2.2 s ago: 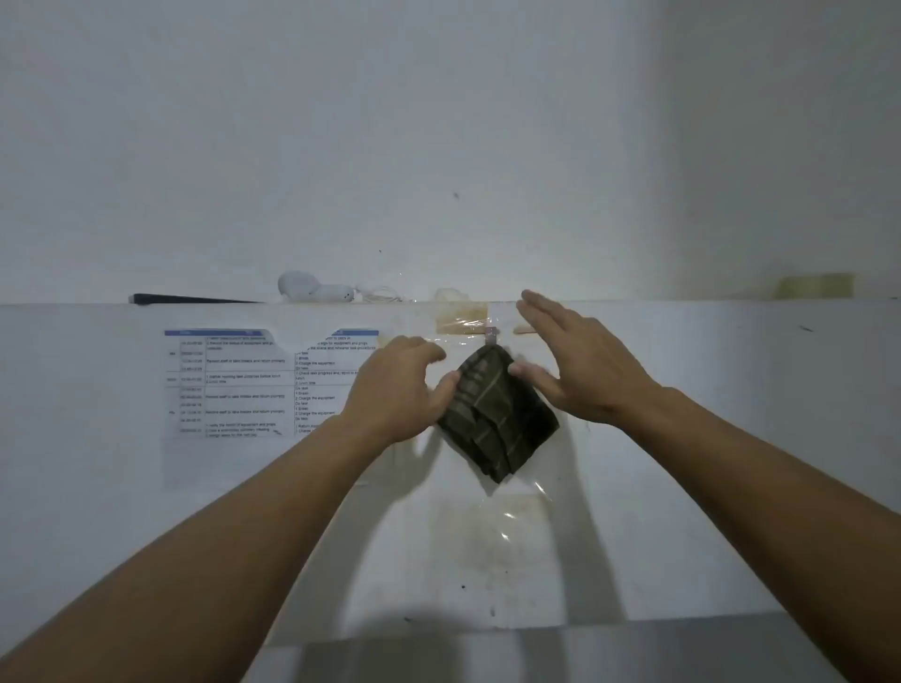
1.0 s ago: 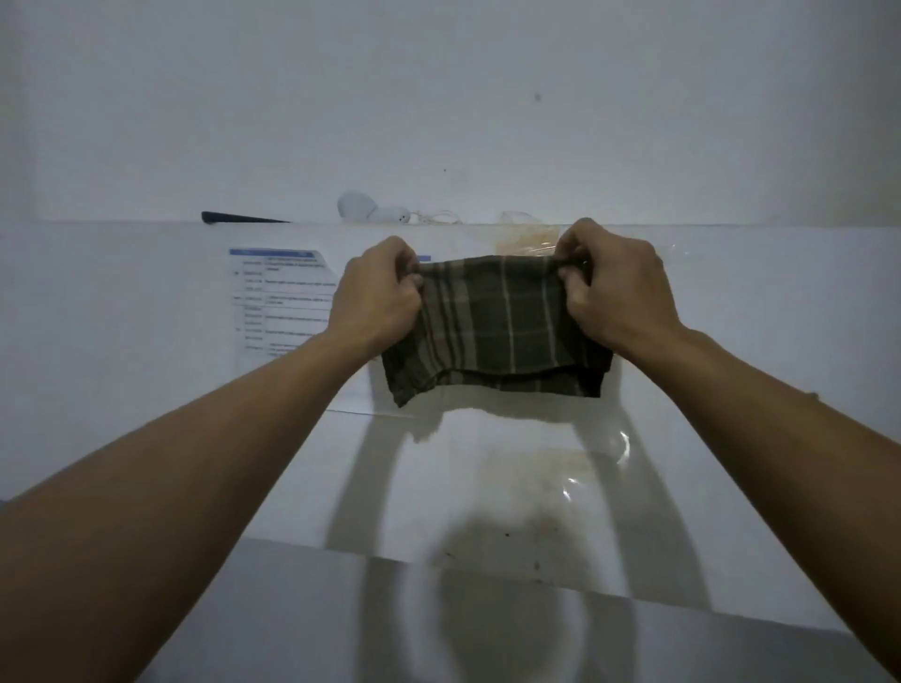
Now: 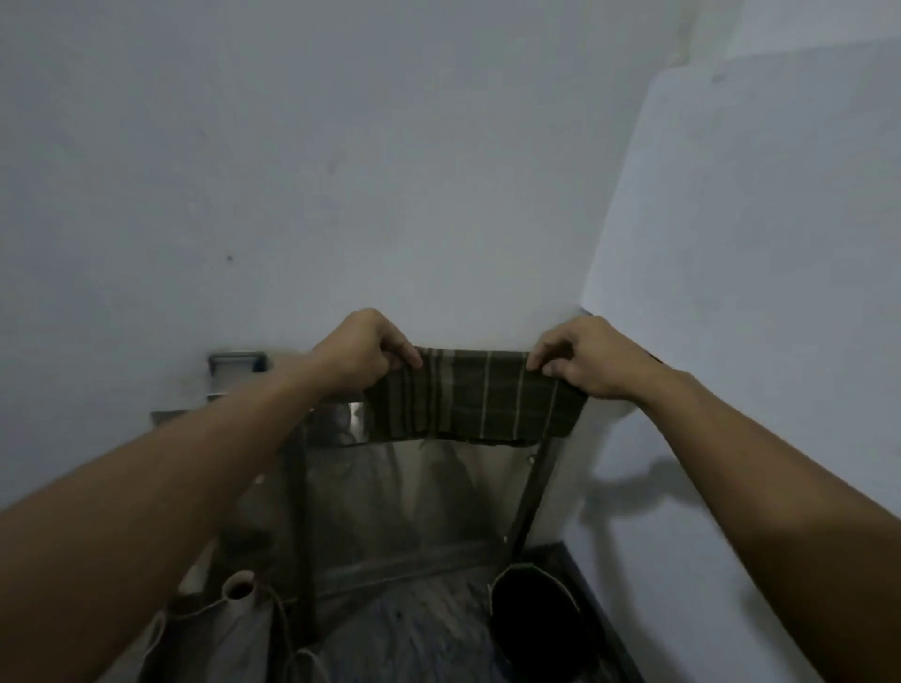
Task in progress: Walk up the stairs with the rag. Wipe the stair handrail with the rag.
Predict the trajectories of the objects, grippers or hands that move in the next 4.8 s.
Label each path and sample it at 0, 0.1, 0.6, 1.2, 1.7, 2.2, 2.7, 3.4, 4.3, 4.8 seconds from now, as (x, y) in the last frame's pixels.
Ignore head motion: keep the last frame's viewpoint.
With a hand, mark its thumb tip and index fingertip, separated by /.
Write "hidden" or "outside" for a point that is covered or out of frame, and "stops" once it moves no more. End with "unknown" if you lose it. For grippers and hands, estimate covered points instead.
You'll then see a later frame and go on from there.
green plaid rag: (476, 396) (416, 390) (159, 355) outside hidden hidden hidden hidden hidden hidden
left hand: (394, 357)/(417, 365) (334, 356)/(360, 356) (75, 371)/(99, 335) outside unknown
right hand: (548, 370)/(529, 371) (483, 356)/(464, 356) (232, 314)/(197, 313) outside unknown

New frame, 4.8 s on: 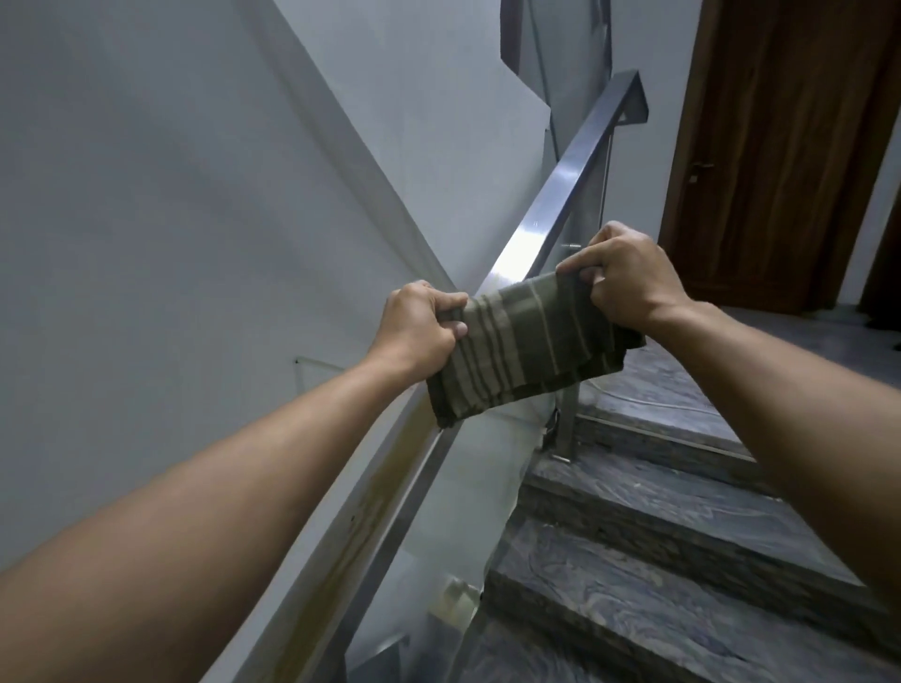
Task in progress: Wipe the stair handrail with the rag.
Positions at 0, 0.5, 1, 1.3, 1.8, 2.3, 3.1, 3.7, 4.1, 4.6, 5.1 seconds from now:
green plaid rag: (524, 342) (506, 293) (511, 281) (513, 278) (503, 283) (501, 290) (458, 365) (417, 444) (356, 560) outside outside
left hand: (463, 319)/(460, 290) (457, 296)/(455, 286) (517, 300)/(480, 274) (527, 298)/(486, 270) (516, 308)/(479, 275) (513, 317)/(469, 284) (465, 419)/(417, 367) (423, 501)/(368, 450) (353, 632)/(288, 574) outside outside
right hand: (583, 268)/(562, 267) (518, 224)/(505, 226) (526, 230)/(524, 235) (522, 217)/(518, 228) (533, 272)/(510, 229) (536, 279)/(500, 242) (497, 362)/(457, 311) (462, 440)/(424, 382) (405, 550)/(365, 467) outside outside

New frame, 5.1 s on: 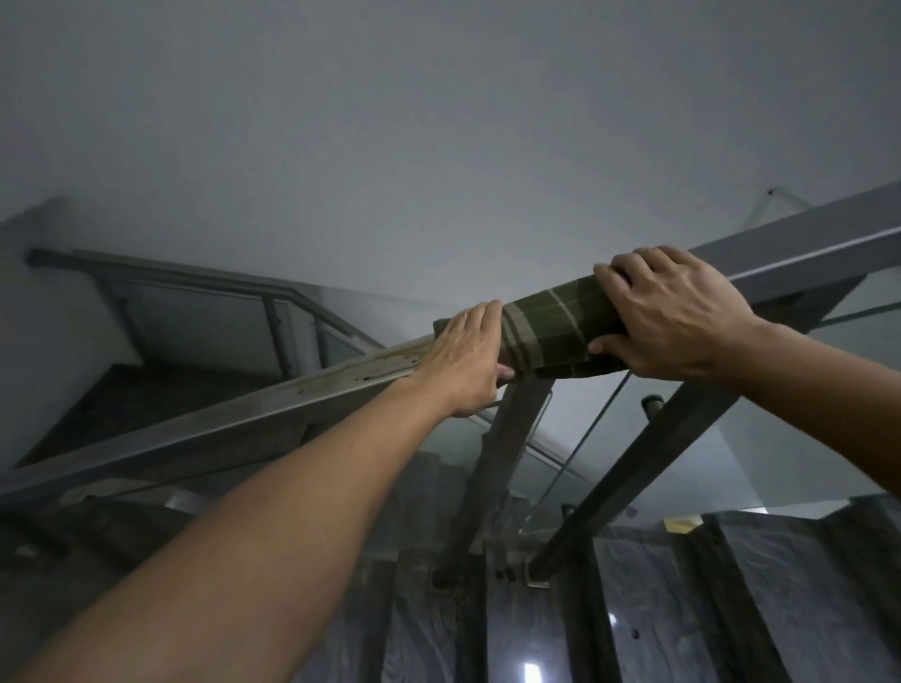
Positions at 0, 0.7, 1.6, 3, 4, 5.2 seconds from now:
green plaid rag: (549, 331) (403, 374) (251, 419) (77, 469) outside outside
left hand: (514, 367)/(502, 299) (379, 406)/(373, 344) (237, 446)/(236, 390) (73, 488)/(76, 448) outside outside/(2, 495)
right hand: (582, 345)/(599, 270) (415, 390)/(447, 329) (249, 435)/(285, 386) (54, 481)/(102, 444) outside/(3, 473) outside

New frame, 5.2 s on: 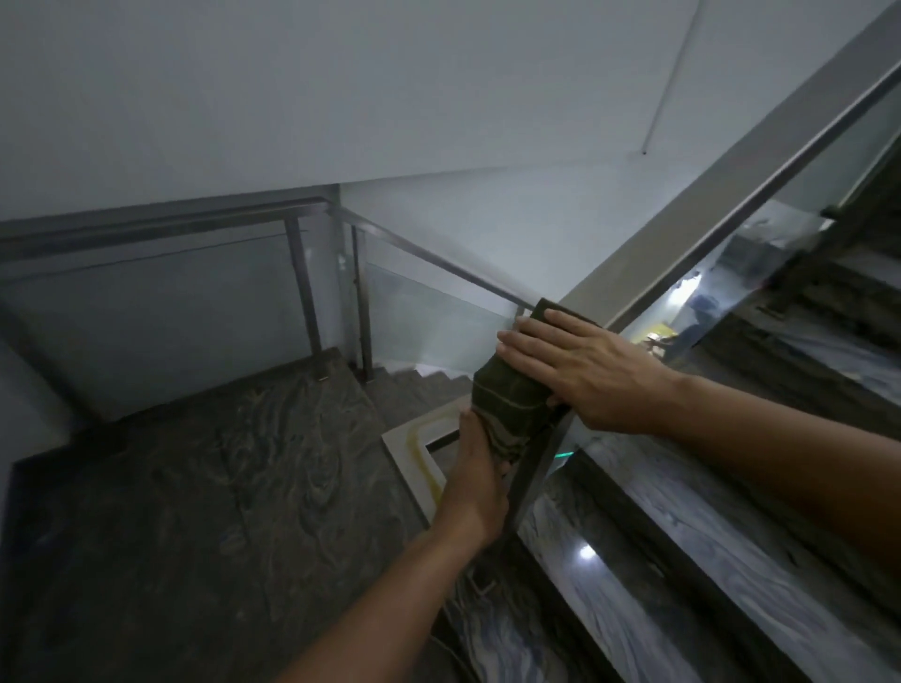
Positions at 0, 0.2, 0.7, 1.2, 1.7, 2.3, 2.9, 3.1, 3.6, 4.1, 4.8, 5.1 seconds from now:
green plaid rag: (515, 387) (502, 408) (440, 483) (437, 433) (450, 381) (483, 424) (456, 476) (455, 478) (434, 470) (430, 454) (431, 427) (445, 418)
left hand: (507, 459)/(485, 401) (508, 484)/(493, 427) (395, 495)/(398, 507) (395, 405)/(393, 406) (424, 345)/(402, 346) (479, 382)/(479, 384) (443, 435)/(453, 433) (444, 435)/(454, 437) (409, 446)/(443, 444) (412, 433)/(435, 430) (454, 418)/(484, 408) (472, 412)/(500, 409)
right hand: (551, 399)/(499, 344) (527, 419)/(469, 367) (477, 506)/(465, 465) (481, 454)/(487, 449) (505, 411)/(527, 417) (501, 456)/(525, 465) (482, 518)/(494, 528) (475, 523)/(493, 529) (423, 517)/(462, 502) (416, 485)/(449, 481) (379, 433)/(418, 429) (377, 407)/(421, 412)

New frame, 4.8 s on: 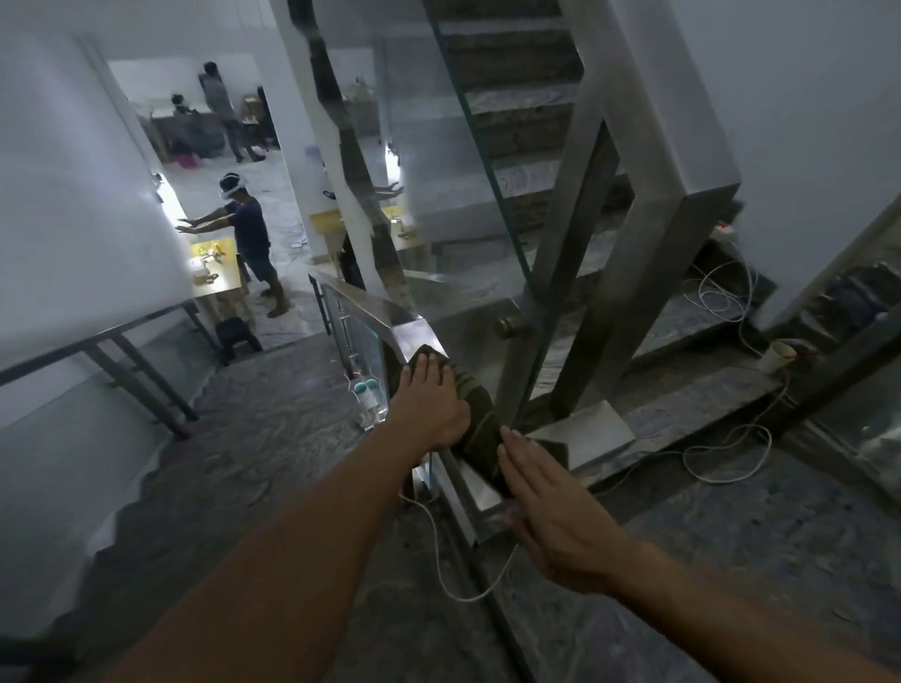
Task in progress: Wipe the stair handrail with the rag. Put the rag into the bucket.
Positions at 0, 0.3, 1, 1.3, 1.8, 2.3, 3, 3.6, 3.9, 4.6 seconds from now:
green plaid rag: (479, 427) (467, 405) (440, 370) (439, 399) (487, 476) (535, 459) (645, 477) (882, 436) outside outside
left hand: (461, 395)/(445, 358) (452, 372)/(448, 340) (422, 348)/(412, 316) (421, 380)/(401, 348) (448, 466)/(457, 450) (534, 493)/(489, 445) (622, 494)/(617, 445) (807, 417)/(814, 408) (840, 349)/(855, 358) outside
right hand: (498, 505)/(496, 440) (438, 509)/(462, 434) (451, 441)/(437, 383) (460, 468)/(441, 429) (533, 511)/(501, 491) (619, 477)/(577, 440) (705, 499)/(677, 487) outside outside outside

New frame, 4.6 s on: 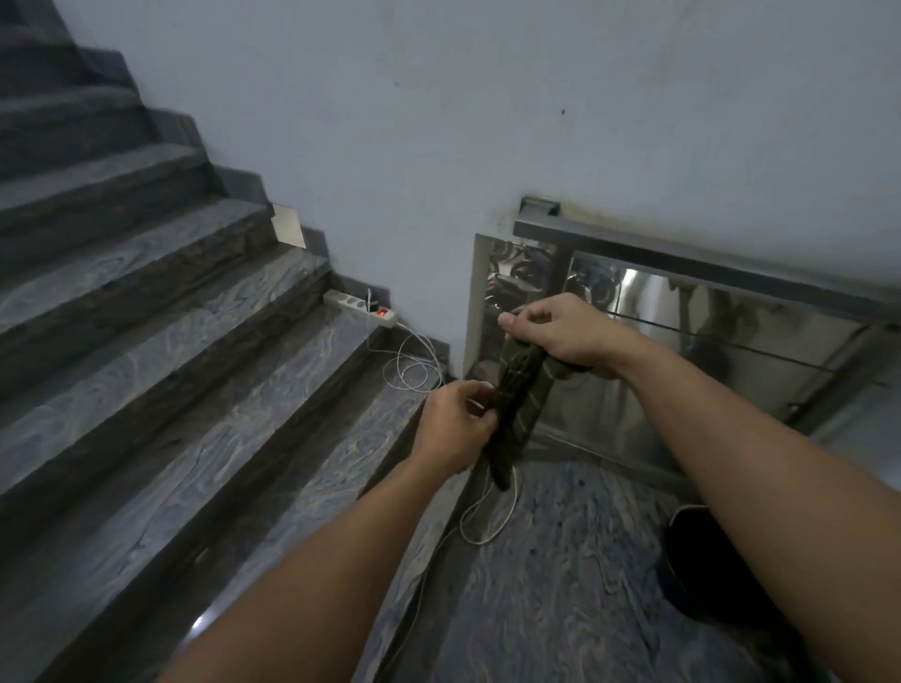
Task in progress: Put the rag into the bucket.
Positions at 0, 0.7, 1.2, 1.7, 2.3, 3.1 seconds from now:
green plaid rag: (518, 403) (575, 318) (653, 301) (699, 353) (742, 501) (731, 560)
left hand: (496, 413)/(498, 398) (560, 270)/(567, 273) (654, 268)/(661, 263) (668, 342)/(670, 343) (716, 461)/(711, 465) (710, 537)/(714, 539)
right hand: (496, 315)/(512, 345) (613, 310)/(607, 279) (675, 292)/(677, 300) (754, 357)/(755, 361) (786, 529)/(772, 519) (751, 591)/(747, 585)

